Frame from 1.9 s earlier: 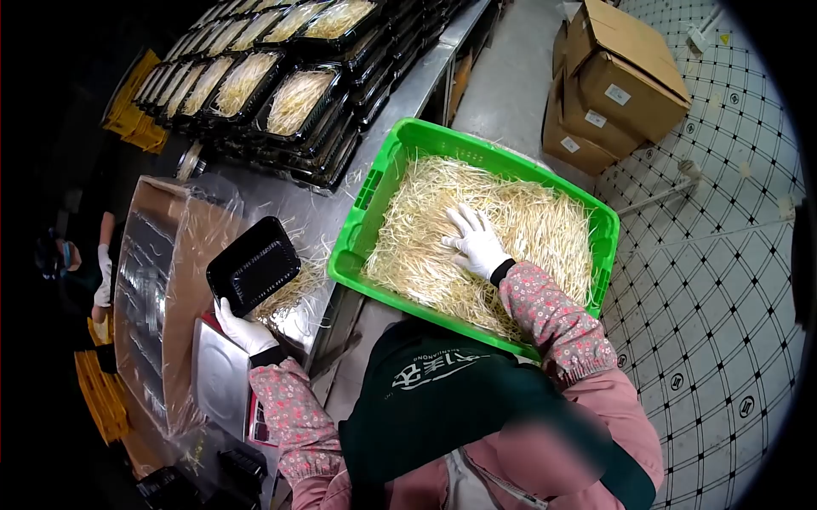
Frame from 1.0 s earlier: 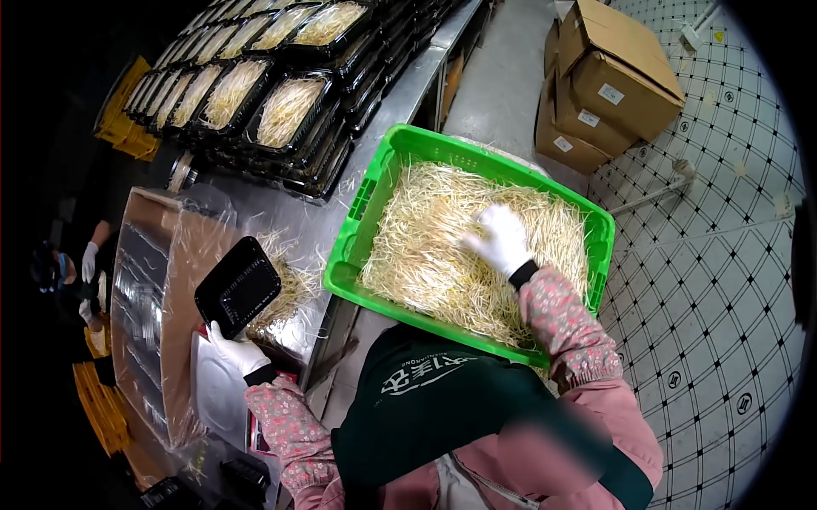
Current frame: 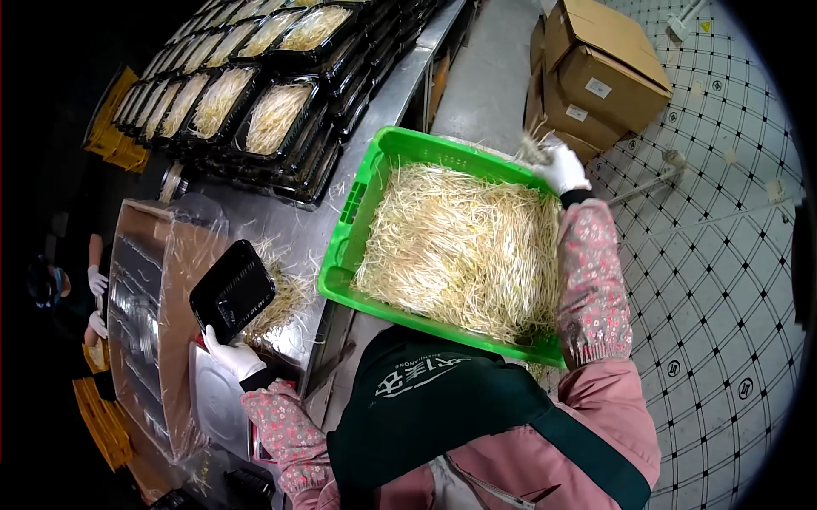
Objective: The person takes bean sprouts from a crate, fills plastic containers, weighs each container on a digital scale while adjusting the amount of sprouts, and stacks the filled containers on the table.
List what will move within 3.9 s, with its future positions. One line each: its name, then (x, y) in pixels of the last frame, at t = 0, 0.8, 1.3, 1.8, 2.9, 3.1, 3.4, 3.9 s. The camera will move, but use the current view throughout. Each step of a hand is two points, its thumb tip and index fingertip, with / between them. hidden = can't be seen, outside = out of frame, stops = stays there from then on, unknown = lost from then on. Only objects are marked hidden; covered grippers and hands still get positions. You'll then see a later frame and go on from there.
black plastic tray: (232, 291) (233, 288) (237, 287) (235, 291) (238, 288) (241, 285) (238, 281) (241, 276)
left hand: (205, 331)/(204, 322) (206, 326)/(206, 317) (211, 324)/(209, 316) (208, 327)/(209, 319) (209, 322)/(210, 313) (209, 317)/(209, 308) (207, 313)/(208, 302) (209, 305)/(209, 294)
right hand: (535, 167)/(544, 156) (541, 163)/(543, 158) (456, 234)/(465, 202) (486, 206)/(495, 190) (471, 208)/(476, 185) (436, 238)/(452, 208) (449, 227)/(454, 213) (477, 187)/(482, 170)

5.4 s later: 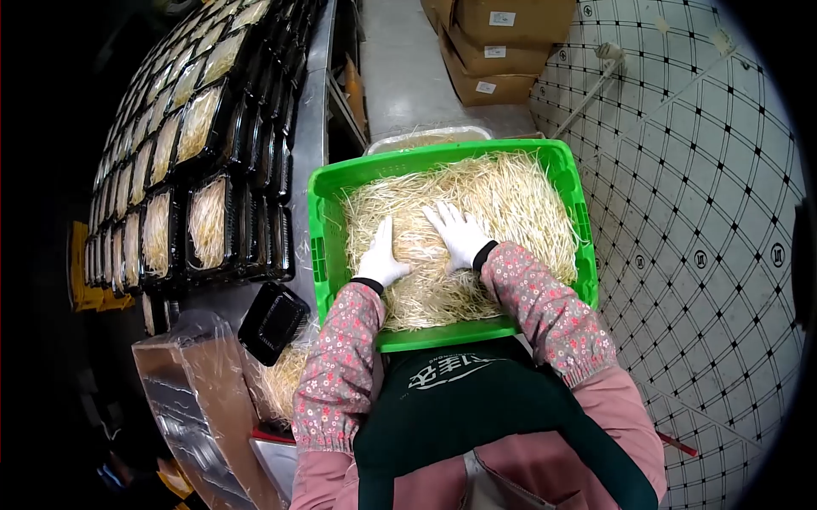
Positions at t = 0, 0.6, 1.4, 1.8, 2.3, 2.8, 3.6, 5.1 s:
black plastic tray: (272, 323) (272, 323) (272, 323) (272, 323) (271, 322) (277, 385) (280, 503) (285, 499)
handful of bean sprouts: (419, 242) (415, 259) (407, 255) (407, 255) (409, 252) (420, 265) outside (278, 505)
left hand: (413, 270)/(386, 216) (397, 288)/(382, 270) (324, 302)/(313, 282) (238, 371)/(226, 377) (264, 346)/(262, 347) (260, 408)/(259, 400) (286, 494)/(272, 492) (298, 488)/(277, 490)
right hand: (449, 274)/(426, 208) (448, 256)/(437, 238) (426, 224)/(437, 178) (414, 306)/(394, 257) (434, 275)/(414, 215) (435, 279)/(422, 232) (284, 487)/(270, 489) (292, 466)/(274, 470)

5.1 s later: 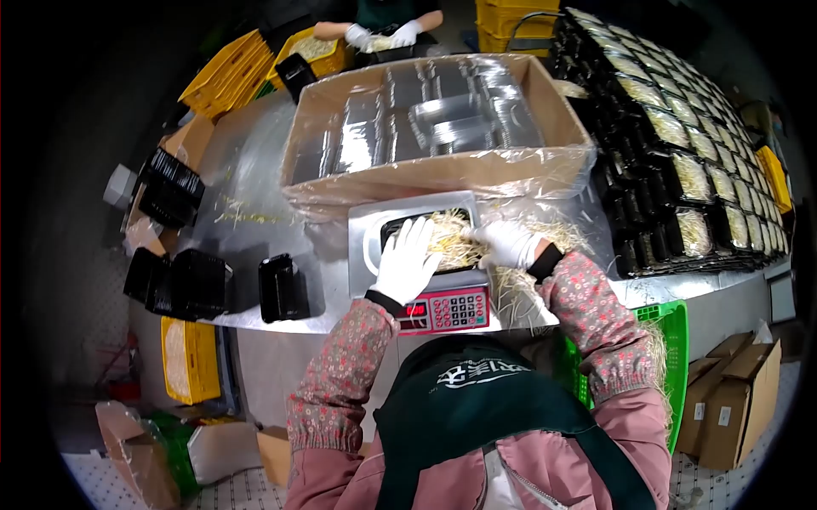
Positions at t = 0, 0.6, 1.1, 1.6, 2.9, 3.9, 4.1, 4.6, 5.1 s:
clear plastic lid: (452, 122) (452, 122) (452, 122) (452, 122) (436, 125) (428, 243) (428, 245) (428, 246) (434, 249)
handful of bean sprouts: (447, 241) (444, 243) (427, 250) (433, 242) (436, 243) (423, 247) (427, 248) (427, 249) (433, 251)
left hand: (435, 259)/(428, 225) (434, 262)/(409, 217) (390, 289)/(356, 247) (439, 269)/(433, 227) (393, 218)/(374, 192) (370, 222)/(380, 213) (338, 224)/(349, 213) (381, 234)/(376, 222) (389, 244)/(394, 239)
right hand: (485, 267)/(467, 234) (527, 209)/(522, 208) (450, 244)/(437, 233) (428, 251)/(438, 222) (481, 143)/(477, 127) (431, 265)/(445, 219) (462, 232)/(467, 195) (460, 212)/(457, 198) (457, 210)/(458, 212)

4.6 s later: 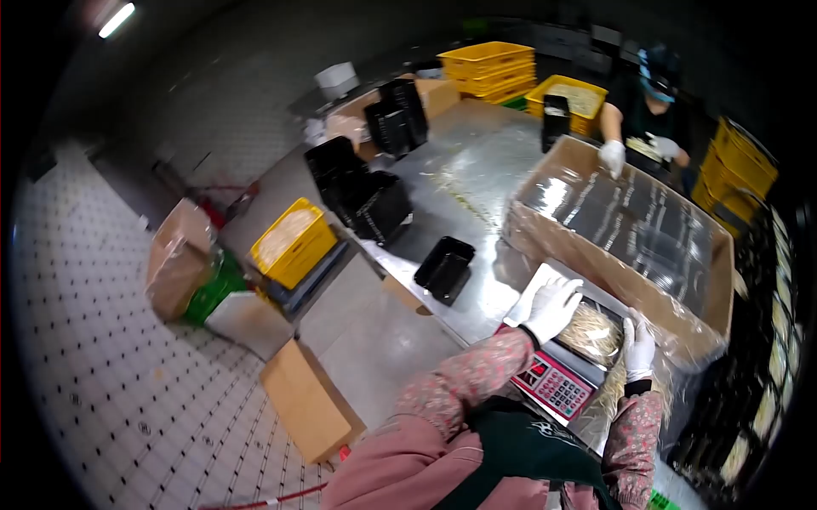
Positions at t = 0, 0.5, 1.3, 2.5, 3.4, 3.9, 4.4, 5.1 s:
black plastic tray: (591, 331) (584, 337) (592, 339) (679, 405) hidden hidden hidden hidden
black plastic tray: (444, 268) (444, 268) (444, 268) (444, 268) (444, 268) (468, 235) (495, 198) (648, 385)
clear plastic lid: (591, 330) (584, 336) (592, 338) (681, 406) hidden hidden hidden hidden
handful of bean sprouts: (591, 331) (584, 337) (592, 339) (681, 403) hidden hidden hidden hidden
left hand: (576, 297)/(578, 286) (565, 306)/(569, 307) (563, 335)/(558, 332) (596, 331)/(594, 334) (542, 280)/(534, 265) unknown
right hand: (627, 323)/(631, 312) (618, 321)/(617, 322) (615, 371)/(623, 376) (691, 430)/(692, 424) (698, 462)/(699, 458) unknown

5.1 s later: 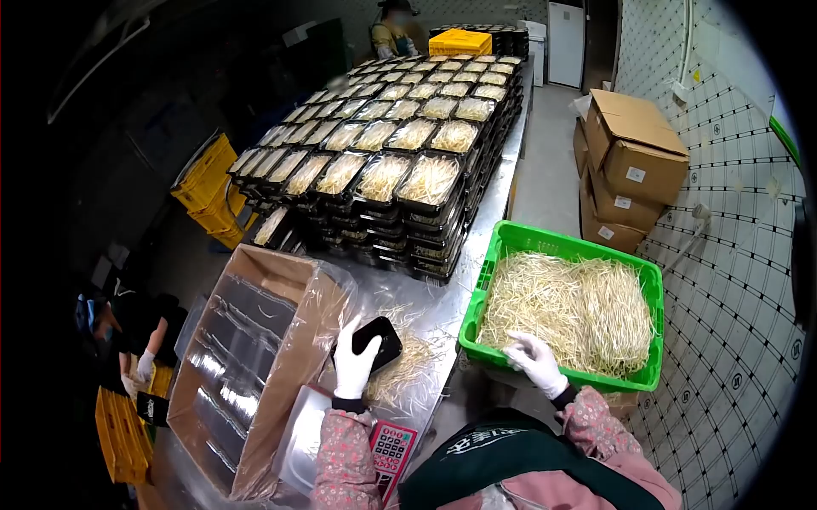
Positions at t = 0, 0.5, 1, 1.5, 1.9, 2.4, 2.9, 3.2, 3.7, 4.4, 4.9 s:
black plastic tray: (429, 181) (429, 181) (433, 183) (438, 176) (455, 152) (471, 126) (477, 111) stops
black plastic tray: (370, 346) hidden hidden hidden hidden hidden hidden hidden hidden (367, 318) (361, 327)
clear plastic lid: (429, 180) (429, 180) (433, 182) (438, 175) (455, 151) (471, 125) (476, 110) stops
handful of bean sprouts: (429, 180) (429, 180) (433, 182) (437, 175) (455, 151) (471, 125) (476, 110) stops
stack of filled sprout trays: (431, 235) (431, 235) (433, 230) (436, 227) (449, 199) (467, 167) (476, 148) stops
stack of filled sprout trays: (387, 229) (387, 229) (388, 219) (396, 219) (411, 181) (432, 159) (441, 139) stops
left hand: (378, 341)/(359, 317) (365, 240)/(376, 259) (377, 234)/(396, 236) (385, 234)/(398, 239) (401, 196)/(417, 205) (423, 170)/(423, 190) (433, 150)/(432, 173) (430, 153)/(434, 175) (432, 214)/(426, 207) (427, 305)/(426, 291) (388, 308)/(399, 295)
right hand: (508, 354)/(506, 336) (432, 262)/(447, 279) (436, 256)/(434, 258) (443, 245)/(437, 248) (459, 217)/(449, 221) (476, 181)/(468, 187) (481, 160)/(476, 166) (482, 160)/(476, 173) (544, 193)/(552, 192) (659, 335)/(661, 328) (590, 307)/(614, 273)

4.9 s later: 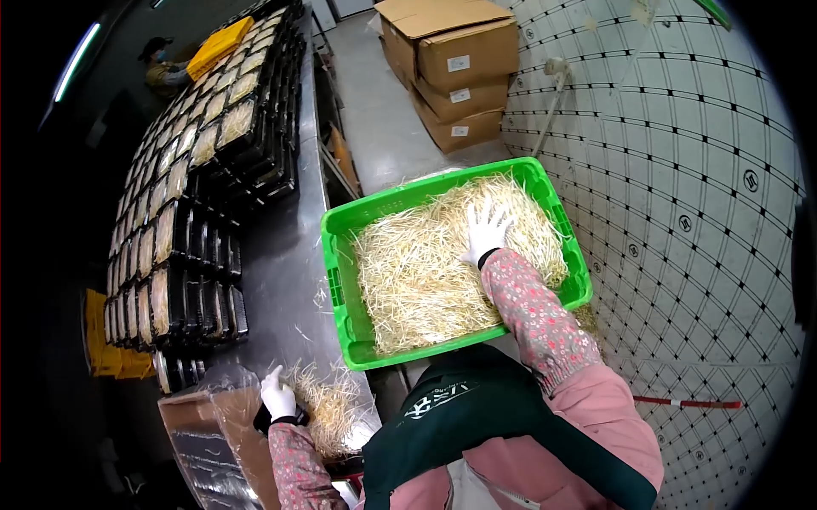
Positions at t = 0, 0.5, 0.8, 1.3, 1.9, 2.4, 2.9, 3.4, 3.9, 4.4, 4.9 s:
black plastic tray: (277, 416) (290, 350) (288, 334) stops
left hand: (282, 385)/(281, 368) (286, 324)/(287, 303) (314, 275)/(300, 253) (411, 328)/(410, 304) (430, 340)/(409, 291) (412, 311)/(401, 295) (420, 315)/(418, 274) (418, 287)/(401, 268) (409, 305)/(403, 267) (370, 321)/(347, 296) (271, 365)/(251, 372)
right hand: (466, 257)/(474, 206) (466, 220)/(449, 172) (441, 240)/(420, 195) (457, 310)/(444, 292) (459, 315)/(435, 274) (439, 272)/(429, 257) (432, 273)/(404, 238) (448, 262)/(439, 253) (428, 262)/(424, 233) (419, 316)/(401, 258) (426, 289)/(410, 235)

